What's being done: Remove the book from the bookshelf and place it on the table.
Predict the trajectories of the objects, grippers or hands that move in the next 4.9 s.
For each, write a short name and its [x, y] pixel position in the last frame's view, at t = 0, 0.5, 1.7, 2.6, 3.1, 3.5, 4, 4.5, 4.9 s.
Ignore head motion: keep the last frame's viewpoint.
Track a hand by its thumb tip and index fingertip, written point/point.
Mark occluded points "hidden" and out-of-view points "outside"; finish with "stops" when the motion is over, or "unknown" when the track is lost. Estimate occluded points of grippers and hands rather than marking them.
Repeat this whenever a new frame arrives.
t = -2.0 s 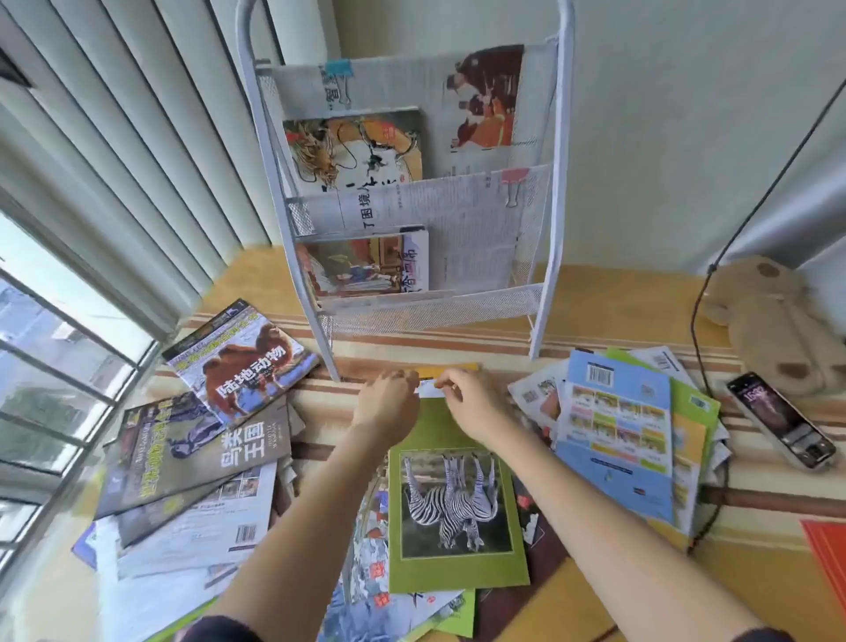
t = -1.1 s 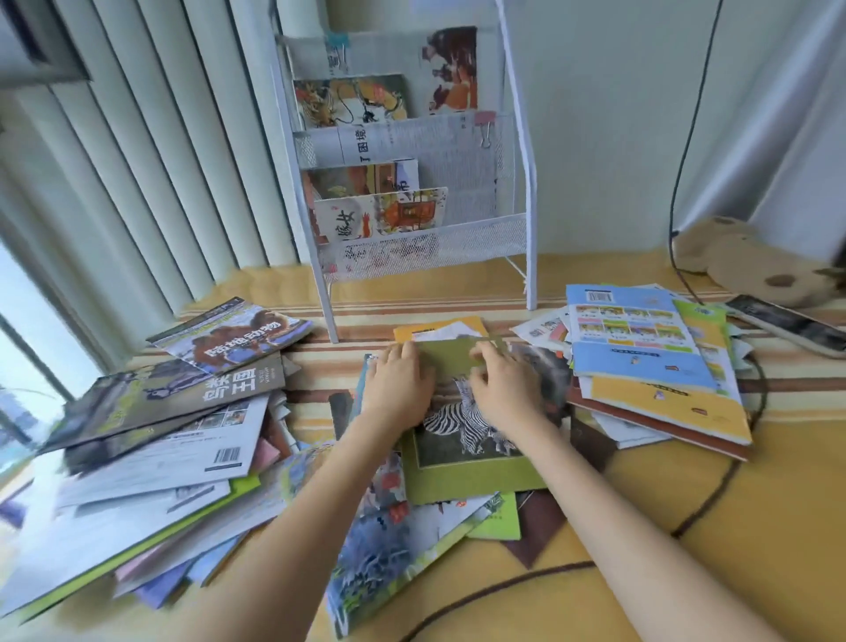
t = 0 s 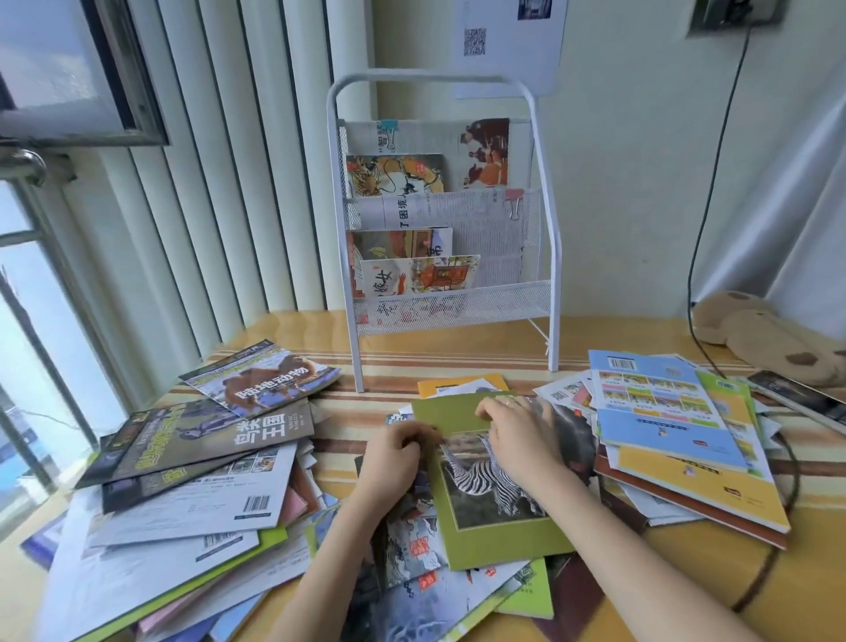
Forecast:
picture books with mouse wedding cover: [418, 285] [413, 265] [459, 230] [372, 237] [369, 232] [353, 259] [381, 399] [389, 468] [389, 474]
picture books with zodiac dragon cover: [395, 175] [395, 175] [395, 175] [395, 175] [382, 158] [388, 131] [438, 308] [475, 429] [477, 440]
left hand: [404, 445]/[438, 437] [403, 264]/[388, 223] [396, 233]/[414, 240] [357, 233]/[354, 228] [354, 229]/[352, 224] [336, 247]/[297, 233] [347, 326]/[373, 328] [419, 418]/[393, 437] [401, 410]/[408, 433]
right hand: [494, 416]/[478, 404] [425, 274]/[433, 222] [481, 225]/[507, 231] [404, 169]/[403, 138] [392, 164]/[402, 149] [422, 111]/[425, 102] [479, 275]/[497, 268] [497, 392]/[502, 378] [493, 402]/[498, 383]

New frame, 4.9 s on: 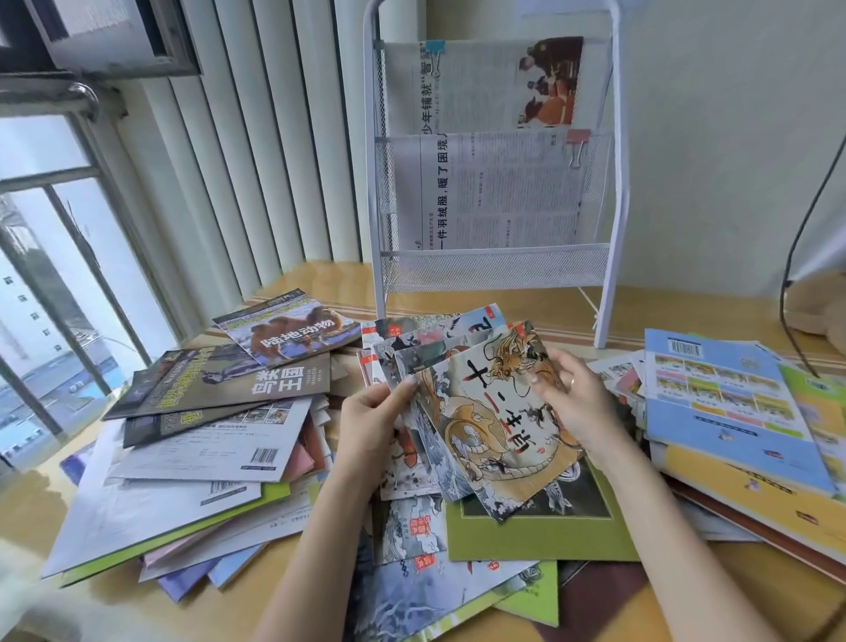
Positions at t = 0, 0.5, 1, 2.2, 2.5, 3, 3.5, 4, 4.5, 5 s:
green animal book with zebra back and camel front: [545, 516] [545, 516] [545, 516] [545, 516] [545, 516] [555, 459] [561, 466] [554, 457] stops
picture books with mouse wedding cover: [399, 443] [398, 404] [395, 400] [378, 295] [407, 276] hidden hidden hidden hidden hidden
picture books with zodiac dragon cover: [500, 417] [516, 419] [494, 406] [463, 342] [428, 348] [334, 379] [333, 391] [331, 388] [311, 381] [315, 379]
picture books with dark moon goddess cover: [412, 529] [412, 529] [412, 529] [412, 529] [412, 529] [412, 529] [393, 509] [426, 432] [316, 475] [361, 477]
left hand: [418, 377]/[422, 403] [389, 358]/[416, 355] [425, 394]/[415, 359] [412, 375]/[411, 354] [407, 378]/[390, 352] [313, 386]/[287, 387] [310, 393]/[285, 397] [309, 395]/[289, 393] [274, 384]/[316, 380] [338, 426]/[320, 408]
right hand: [523, 378]/[532, 357] [510, 351]/[507, 320] [485, 347]/[484, 314] [486, 328]/[494, 333] [460, 355]/[472, 328] [451, 425]/[440, 379] [399, 572]/[415, 417] [475, 438]/[442, 378] [407, 465]/[362, 447] [408, 440]/[383, 393]

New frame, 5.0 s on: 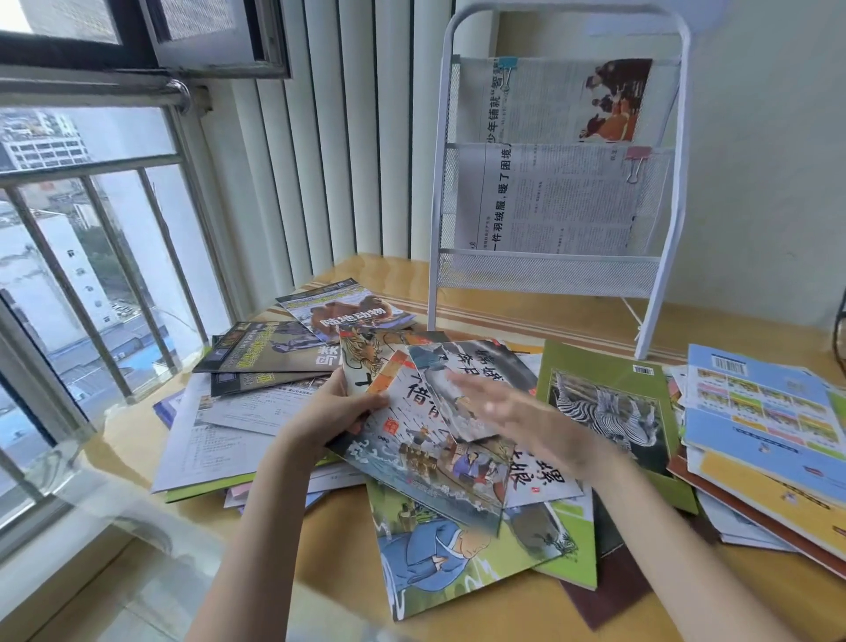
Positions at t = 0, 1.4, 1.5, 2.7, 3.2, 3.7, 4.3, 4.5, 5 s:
picture books with zodiac dragon cover: [377, 355] [335, 302] [325, 313] [316, 330] hidden hidden hidden hidden hidden
picture books with dark moon goddess cover: [443, 424] [430, 360] [420, 361] [356, 378] [406, 249] [473, 288] [544, 340] [544, 340] [519, 351]
lavender snail maiden picture book: [529, 474] [529, 474] [529, 474] [441, 380] [392, 341] [454, 383] [537, 403] [537, 402] [518, 410]
white Butterfly Lovers picture book: [262, 408] [262, 408] [262, 408] [262, 408] [262, 408] [262, 408] [262, 408] [262, 408] [309, 409]
left hand: [394, 399]/[377, 382] [399, 380]/[390, 365] [392, 380]/[381, 365] [328, 331]/[335, 351] [362, 341]/[326, 300] [429, 394]/[417, 370] [389, 395]/[367, 347] [371, 367]/[354, 343] [367, 417]/[333, 385]
right hand: [464, 413]/[442, 371] [443, 363]/[498, 333] [436, 365]/[481, 336] [422, 298]/[413, 281] [436, 301]/[475, 277] [480, 351]/[513, 339] [553, 377]/[559, 377] [557, 378]/[562, 376] [533, 392]/[588, 391]

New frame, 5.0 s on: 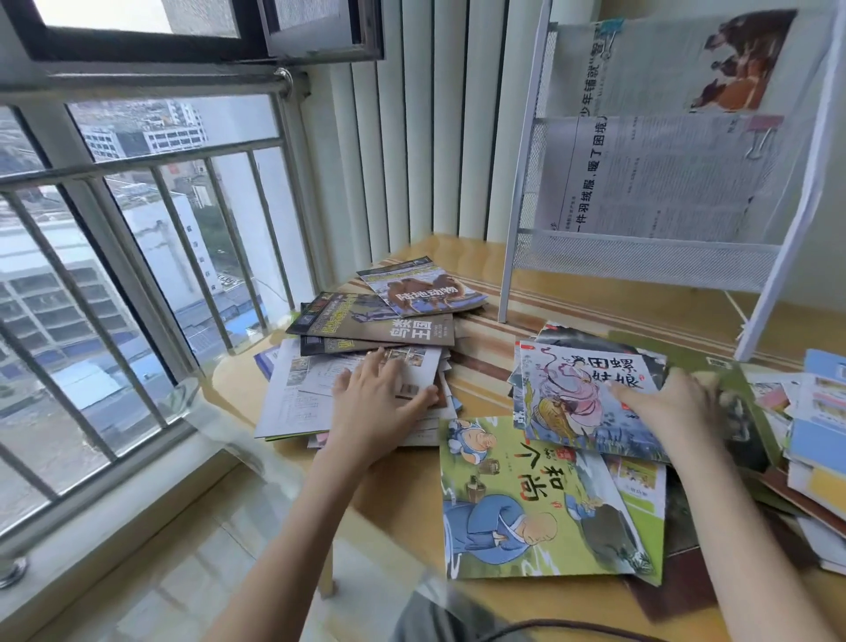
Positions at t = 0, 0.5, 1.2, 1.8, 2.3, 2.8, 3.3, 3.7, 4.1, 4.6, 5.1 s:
white Mulan picture book: [293, 408] [277, 383] [387, 331] [317, 389] [311, 390] [422, 332] [462, 317] [588, 330] [594, 368] [582, 371] [629, 357]
white Butterfly Lovers picture book: [383, 371] [374, 360] [375, 323] [390, 356] [393, 363] [399, 327] [402, 204] [502, 298] [530, 381] [525, 379] hidden
green three monks picture book: [529, 500] [529, 500] [529, 500] [529, 500] [529, 500] [529, 500] [529, 500] [529, 500] [529, 500] [553, 516] [526, 384]
left hand: [435, 384]/[405, 353] [399, 386]/[386, 359] [357, 322]/[353, 343] [428, 413]/[407, 357] [423, 394]/[389, 402] [386, 342]/[357, 360] [374, 252]/[397, 286] [487, 328]/[511, 361] [529, 380]/[517, 378] [540, 448]/[506, 431] [487, 305]/[479, 328]
right hand: [607, 381]/[671, 388] [459, 358]/[448, 345] [433, 352]/[435, 358] [470, 344]/[456, 337] [473, 348]/[454, 344] [462, 358]/[459, 342] [457, 346]/[460, 340] [598, 329]/[619, 337] [606, 360]/[651, 362] [626, 377]/[632, 370] [619, 385]/[619, 377]

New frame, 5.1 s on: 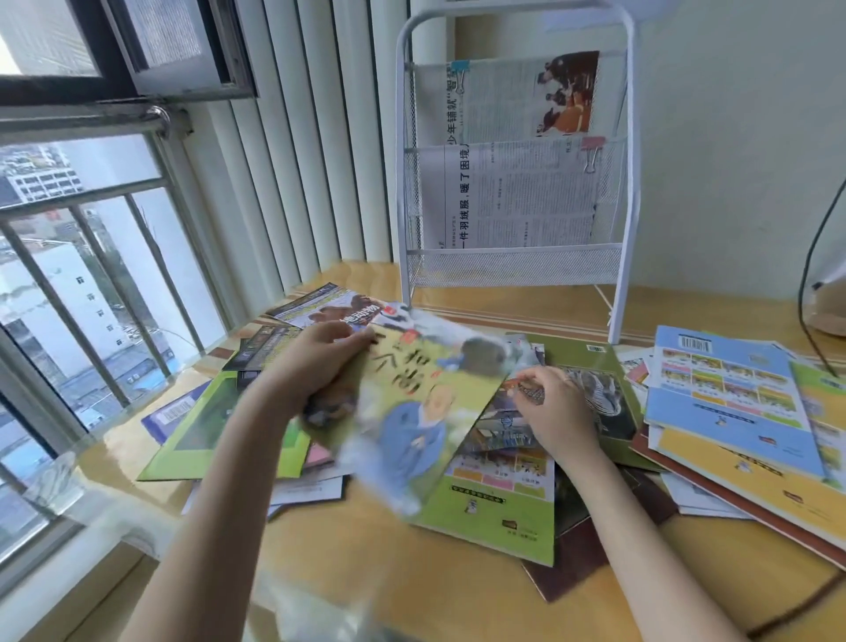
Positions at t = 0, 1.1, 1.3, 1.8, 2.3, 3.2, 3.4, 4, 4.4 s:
green three monks picture book: [403, 404] [418, 389] [443, 385] stops
blue and orange idiom books: [730, 400] [730, 400] [727, 391] [742, 411] [689, 361] [751, 333] [793, 311] [603, 366] [524, 364]
green ladybug book: hidden [835, 386] [835, 386] [812, 355] [785, 322] [698, 356] [674, 365] [724, 333] [713, 380]
left hand: [373, 331]/[369, 353] [485, 370]/[486, 343] [677, 402]/[648, 370] [684, 417]/[656, 376] [646, 379]/[643, 362] [627, 354]/[630, 366] [583, 325]/[603, 354] [556, 357]/[562, 367] [491, 354]/[493, 360]
right hand: [511, 384]/[511, 376] [687, 379]/[693, 353] [735, 409]/[808, 397] [782, 390]/[822, 396] [746, 375]/[766, 362] [777, 357]/[768, 351] [804, 348]/[783, 337] [695, 404]/[655, 359] [570, 440]/[573, 435]

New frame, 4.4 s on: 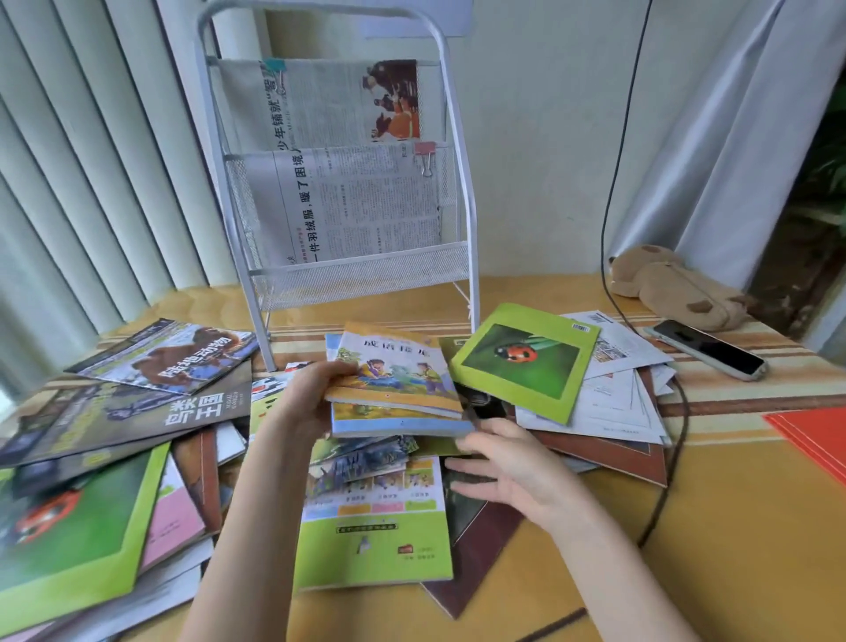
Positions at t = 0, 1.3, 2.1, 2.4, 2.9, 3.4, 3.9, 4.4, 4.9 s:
green animal book with zebra back and camel front: [467, 372] [467, 372] hidden hidden [477, 422] [485, 358] [487, 364] [420, 362] [338, 369]
blue and orange idiom books: [394, 377] [366, 411] [387, 395] [420, 430] [412, 347] [373, 362] [336, 351] hidden hidden
lime green idiom book: [374, 523] [515, 554] [555, 422] [519, 300] [380, 448] [354, 451] [350, 440] [344, 460] [344, 460]
left hand: [362, 371]/[364, 377] [336, 409]/[331, 420] [361, 383]/[354, 349] [385, 405]/[398, 376] [359, 402]/[359, 399] [320, 412]/[320, 399] [316, 403]/[272, 364] [382, 362]/[388, 378] [312, 371]/[300, 375]
right hand: [451, 442]/[453, 435] [543, 448]/[522, 431] [607, 378]/[571, 343] [546, 364]/[542, 309] [481, 435]/[454, 374] [538, 370]/[524, 337] [523, 370]/[527, 385] [484, 382]/[460, 362] [473, 409]/[471, 396]

